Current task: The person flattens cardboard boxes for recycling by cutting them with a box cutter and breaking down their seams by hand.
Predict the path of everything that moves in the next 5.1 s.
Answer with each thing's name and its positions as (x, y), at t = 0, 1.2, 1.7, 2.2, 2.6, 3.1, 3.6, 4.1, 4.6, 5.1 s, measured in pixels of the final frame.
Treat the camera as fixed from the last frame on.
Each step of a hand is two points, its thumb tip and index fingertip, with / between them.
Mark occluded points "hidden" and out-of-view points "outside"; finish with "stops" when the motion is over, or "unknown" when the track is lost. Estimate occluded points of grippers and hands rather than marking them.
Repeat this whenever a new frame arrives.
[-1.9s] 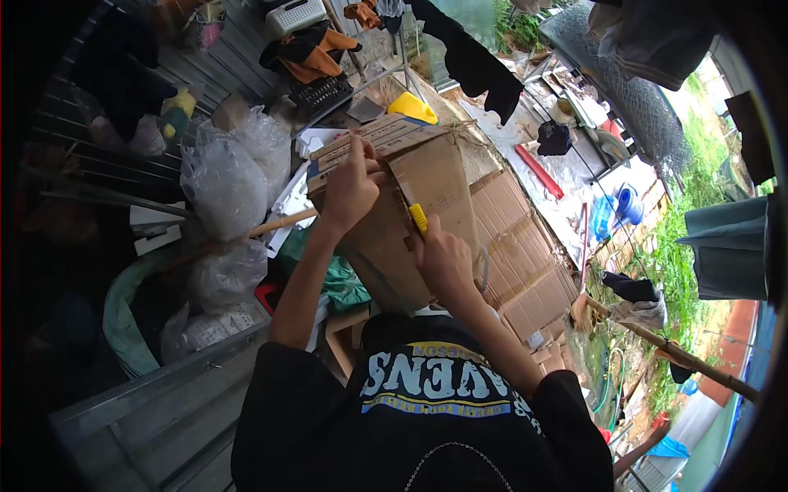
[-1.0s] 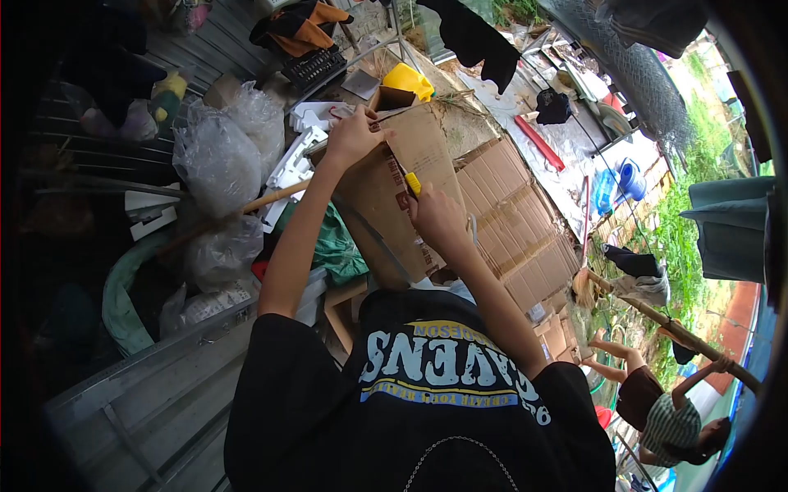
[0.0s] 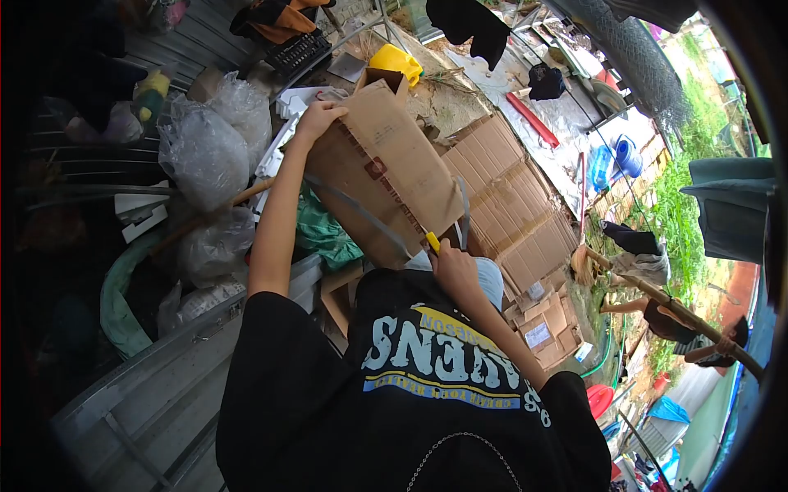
brown cardboard box with blue SV PIKA PIKA print: (382, 175) (353, 221) (346, 295) (381, 359) (391, 427) (437, 462) (468, 481) (457, 489) (451, 463) outside
yellow-handled cutter knife: (432, 241) (344, 170) (361, 197) (327, 340) (358, 437) (421, 434) (380, 455) (407, 486) (405, 482) outside
left hand: (345, 109)/(344, 112) (317, 165)/(316, 163) (273, 327)/(286, 322) (446, 349)/(438, 329) (388, 382)/(387, 371) (420, 466)/(423, 453) (458, 486)/(457, 482) outside (456, 444)/(456, 447) (531, 487)/(525, 489)
right hand: (431, 254)/(444, 254) (343, 203)/(360, 177) (372, 225)/(372, 204) (345, 338)/(340, 330) (366, 433)/(354, 425) (430, 431)/(416, 431) (394, 456)/(378, 451) (416, 482)/(407, 486) (414, 483)/(407, 479) outside

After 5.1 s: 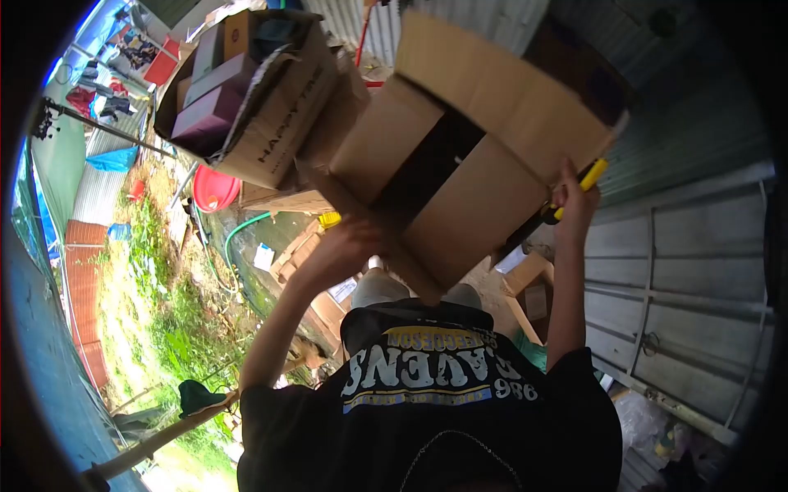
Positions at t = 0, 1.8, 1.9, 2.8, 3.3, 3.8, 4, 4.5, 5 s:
brown cardboard box with blue SV PIKA PIKA print: (458, 160) hidden (134, 82) (120, 95) (120, 99) (118, 96) (120, 93) (125, 96) (129, 94)
yellow-handled cutter knife: (591, 176) hidden outside (117, 141) (105, 144) (106, 131) (112, 138) (128, 122) (140, 143)

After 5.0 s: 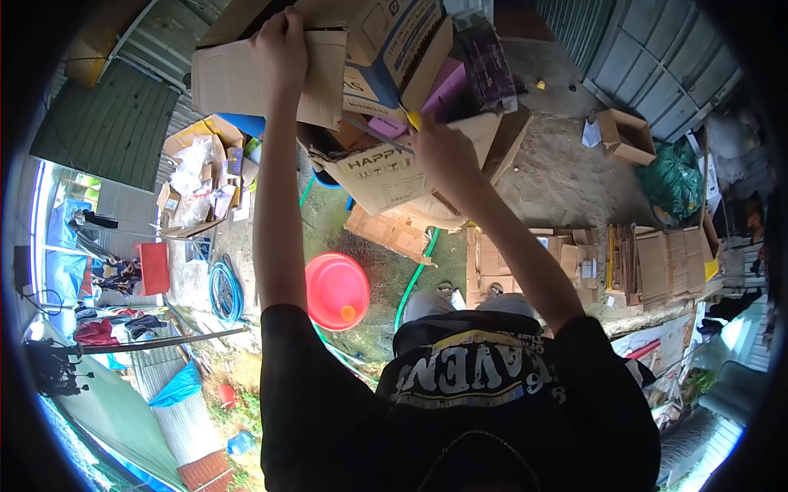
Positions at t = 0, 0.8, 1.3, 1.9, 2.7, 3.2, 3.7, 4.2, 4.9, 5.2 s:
brown cardboard box with blue SV PIKA PIKA print: (339, 52) (330, 66) (328, 38) (338, 48) (279, 34) (252, 29) (294, 67) (332, 121) (328, 159) (330, 170)
yellow-handled cutter knife: (414, 119) (414, 128) (406, 137) (649, 477) (430, 50) hidden hidden (477, 88) (465, 171) (465, 188)
left hand: (293, 8)/(293, 14) (297, 3)/(297, 18) outside (273, 5)/(279, 21) (278, 96)/(283, 84) (113, 141)/(116, 134) (116, 179)/(121, 174) (199, 234)/(202, 224) (219, 285)/(206, 273) (220, 284)/(213, 279)
right hand: (416, 133)/(425, 129) (416, 142)/(423, 140) (404, 145)/(415, 144) unknown

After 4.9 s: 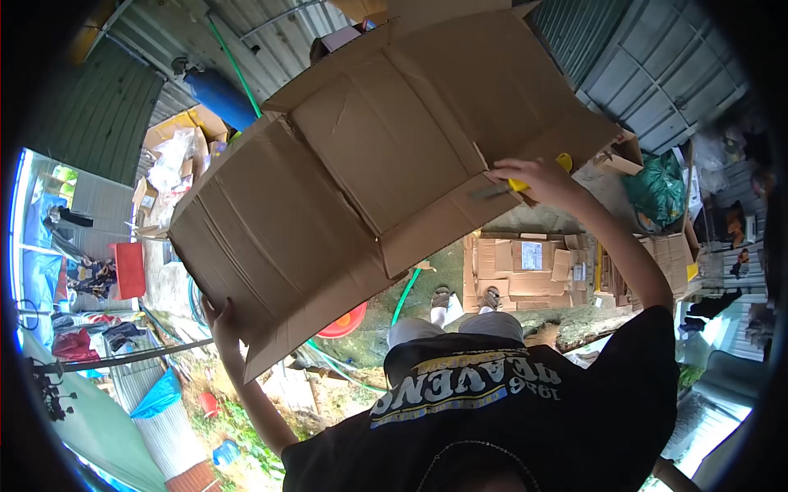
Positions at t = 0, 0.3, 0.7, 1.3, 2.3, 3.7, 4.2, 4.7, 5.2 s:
brown cardboard box with blue SV PIKA PIKA print: (376, 160) (373, 172) (394, 160) (415, 148) (404, 118) (483, 105) (469, 111) (444, 108) (427, 154)
yellow-handled cutter knife: (520, 186) (515, 202) (521, 201) (496, 235) hidden (604, 147) (603, 147) (561, 156) (549, 113)
left hand: (226, 301)/(208, 286) (226, 300)/(215, 293) (207, 298)/(199, 289) (148, 215)/(155, 195) unknown
right hand: (519, 184)/(495, 174) (513, 205)/(492, 195) (509, 221)/(495, 203) (494, 239)/(478, 224) (574, 146)/(567, 147) (592, 136)/(596, 139) (589, 158)/(579, 148) (565, 159)/(542, 146) (542, 114)/(531, 97)

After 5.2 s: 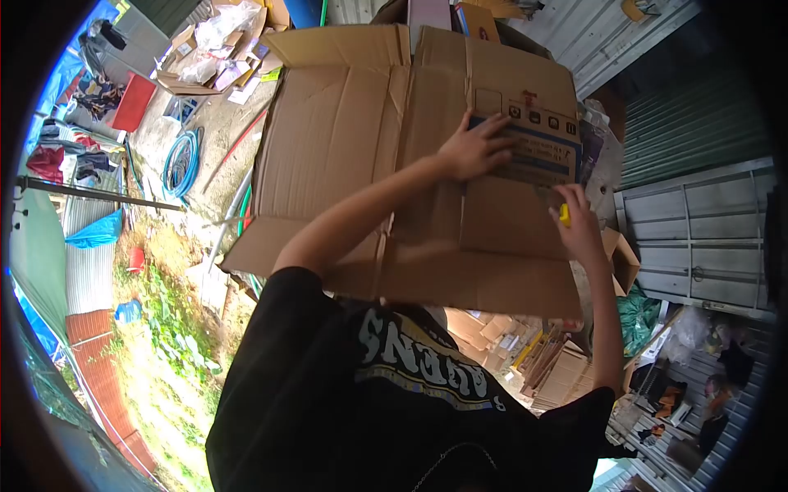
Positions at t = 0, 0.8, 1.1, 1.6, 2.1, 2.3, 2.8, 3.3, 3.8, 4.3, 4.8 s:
brown cardboard box with blue SV PIKA PIKA print: (419, 172) (486, 197) (492, 173) (489, 144) (454, 151) (450, 152) (422, 156) (457, 184) (519, 263) (469, 350) (424, 341)
yellow-handled cutter knife: (564, 214) (482, 284) (477, 259) hidden hidden hidden hidden hidden hidden hidden hidden
left hand: (508, 161)/(515, 138) (475, 218)/(508, 152) (464, 221)/(505, 147) (472, 228)/(502, 152) (477, 232)/(503, 158) (482, 235)/(507, 163) (254, 118)/(253, 122) (292, 210)/(297, 218) (336, 247)/(343, 249) (305, 317)/(312, 312) (312, 301)/(320, 306)
right hand: (557, 210)/(559, 187) (496, 306)/(512, 291) (491, 276)/(505, 262) (508, 259)/(514, 256) (568, 215)/(568, 212) (583, 180)/(591, 174) (560, 189)/(566, 181) (589, 173)/(589, 181) (654, 354)/(640, 353) (564, 424)/(561, 423) (531, 449)/(532, 447)

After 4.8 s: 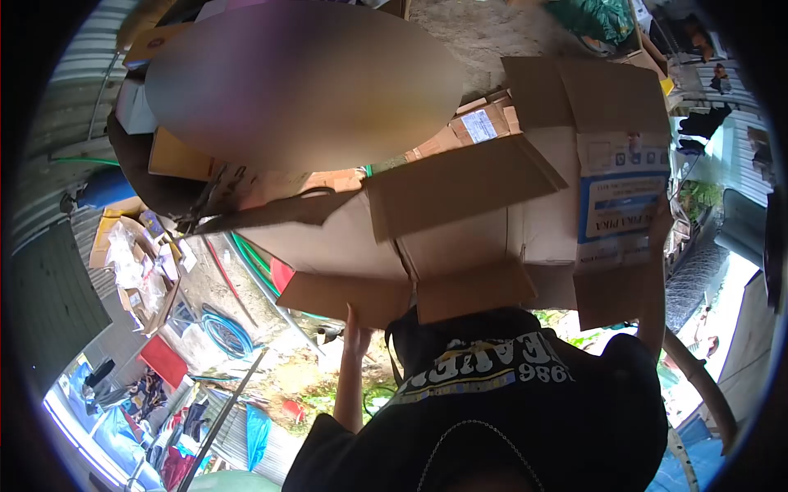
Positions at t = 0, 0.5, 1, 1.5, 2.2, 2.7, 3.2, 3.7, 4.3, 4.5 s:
brown cardboard box with blue SV PIKA PIKA print: (462, 221) (462, 206) (517, 184) (516, 141) (505, 130) (507, 123) (507, 127) (504, 130) (510, 127) (513, 127)
left hand: (355, 307)/(366, 300) (383, 316)/(388, 308) (471, 273)/(469, 270) (515, 205)/(507, 210) (488, 221)/(486, 224) (479, 222)/(479, 226) (498, 212)/(498, 216) (468, 228)/(469, 230) (472, 212)/(471, 215) (478, 209)/(477, 213)
right hand: (662, 196)/(659, 191) (607, 128)/(614, 140) (606, 141)/(615, 130) (599, 116)/(605, 113) (551, 121)/(551, 111) (548, 120)/(549, 117) (563, 113)/(565, 108) (564, 116)/(564, 108) (569, 123)/(568, 119) (577, 127)/(580, 122)

